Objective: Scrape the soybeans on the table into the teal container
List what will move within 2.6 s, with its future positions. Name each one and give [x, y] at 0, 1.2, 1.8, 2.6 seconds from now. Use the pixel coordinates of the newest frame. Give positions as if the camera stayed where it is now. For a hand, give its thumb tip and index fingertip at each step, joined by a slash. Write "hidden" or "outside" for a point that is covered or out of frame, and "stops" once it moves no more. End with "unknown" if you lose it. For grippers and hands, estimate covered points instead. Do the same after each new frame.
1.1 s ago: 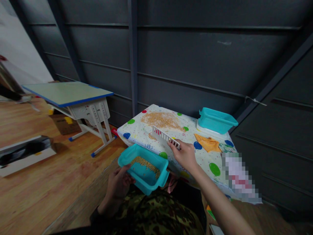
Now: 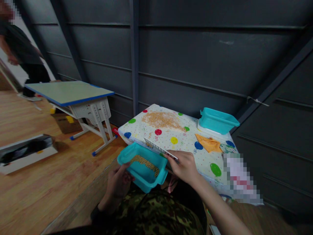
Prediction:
white slotted plastic scraper: [160, 150] [159, 133] [159, 133] [150, 149]
right hand: [166, 154]/[160, 155] [161, 133]/[166, 142] [161, 136]/[163, 142] [163, 155]/[155, 155]

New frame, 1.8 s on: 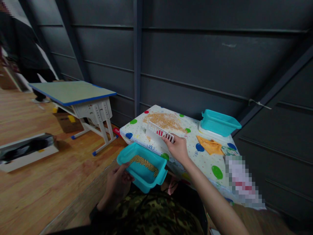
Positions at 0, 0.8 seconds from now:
white slotted plastic scraper: [160, 134] [151, 150]
right hand: [162, 137]/[164, 143] [164, 156]/[156, 156]

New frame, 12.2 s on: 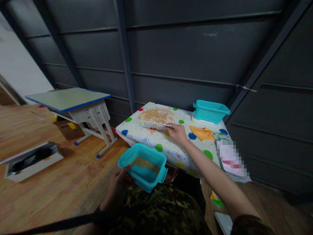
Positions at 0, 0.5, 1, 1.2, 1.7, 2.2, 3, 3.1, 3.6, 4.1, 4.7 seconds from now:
teal plastic container: hidden [143, 167] [143, 166] [143, 166] [143, 166] [143, 166] [145, 163] stops
white slotted plastic scraper: [156, 125] [156, 126] [156, 127] [156, 127] [156, 128] [156, 128] [168, 134] [168, 134] [168, 140] [164, 149] [163, 140]
right hand: [165, 128]/[162, 129] [165, 128]/[162, 129] [164, 129]/[162, 130] [164, 128]/[163, 131] [163, 128]/[165, 133] [162, 128]/[168, 133] [175, 135]/[175, 140] [174, 138]/[174, 142] [179, 145]/[174, 146] [179, 150]/[171, 152] [176, 142]/[170, 144]

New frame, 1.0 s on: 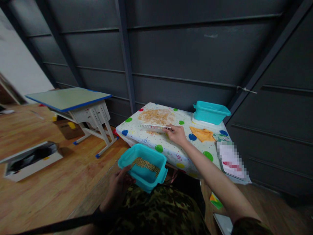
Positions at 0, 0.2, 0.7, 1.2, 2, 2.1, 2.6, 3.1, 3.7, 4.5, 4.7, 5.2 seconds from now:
teal plastic container: [143, 167] [143, 166] [143, 167] [143, 166] [145, 164] [144, 164] [145, 162] [146, 162] [146, 162] [144, 160] [142, 160] [141, 160]
white slotted plastic scraper: [156, 128] [156, 127] [156, 128] [156, 129] [168, 134] [168, 135] [168, 141] [164, 149] [163, 140] [161, 138] [157, 134] [151, 146]
right hand: [164, 129]/[162, 131] [164, 129]/[163, 132] [163, 129]/[166, 133] [163, 129]/[169, 134] [175, 136]/[175, 141] [174, 138]/[174, 143] [179, 146]/[175, 147] [179, 151]/[172, 153] [176, 143]/[170, 145] [171, 142]/[166, 143] [167, 138]/[164, 139] [166, 149]/[158, 149]

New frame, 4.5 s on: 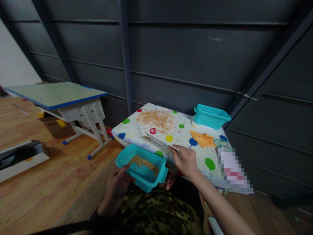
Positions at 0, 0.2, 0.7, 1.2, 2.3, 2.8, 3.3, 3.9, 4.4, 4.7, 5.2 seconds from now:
white slotted plastic scraper: [161, 143] [157, 138] [150, 152] [177, 128] [169, 133] [168, 131] [167, 133] [166, 134] [166, 134] [165, 135] [167, 136]
right hand: [173, 148]/[167, 149] [167, 143]/[163, 144] [166, 156]/[158, 156] [182, 128]/[189, 139] [177, 134]/[178, 138] [177, 134]/[176, 137] [175, 135]/[174, 138] [174, 136]/[175, 140] [173, 134]/[176, 140] stops

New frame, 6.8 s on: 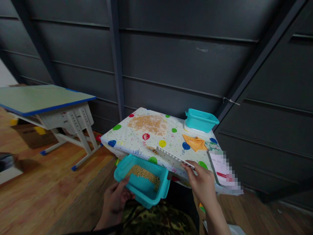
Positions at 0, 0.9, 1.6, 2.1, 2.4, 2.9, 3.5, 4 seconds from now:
white slotted plastic scraper: [174, 159] [171, 162] [168, 165] [171, 158] [171, 158] [167, 157] [165, 164] [166, 156]
right hand: [186, 161]/[180, 165] [185, 165]/[177, 168] [182, 168]/[174, 171] [183, 163]/[177, 165] [182, 161]/[177, 164] [179, 161]/[173, 164] [178, 167]/[170, 168] [178, 158]/[172, 162]

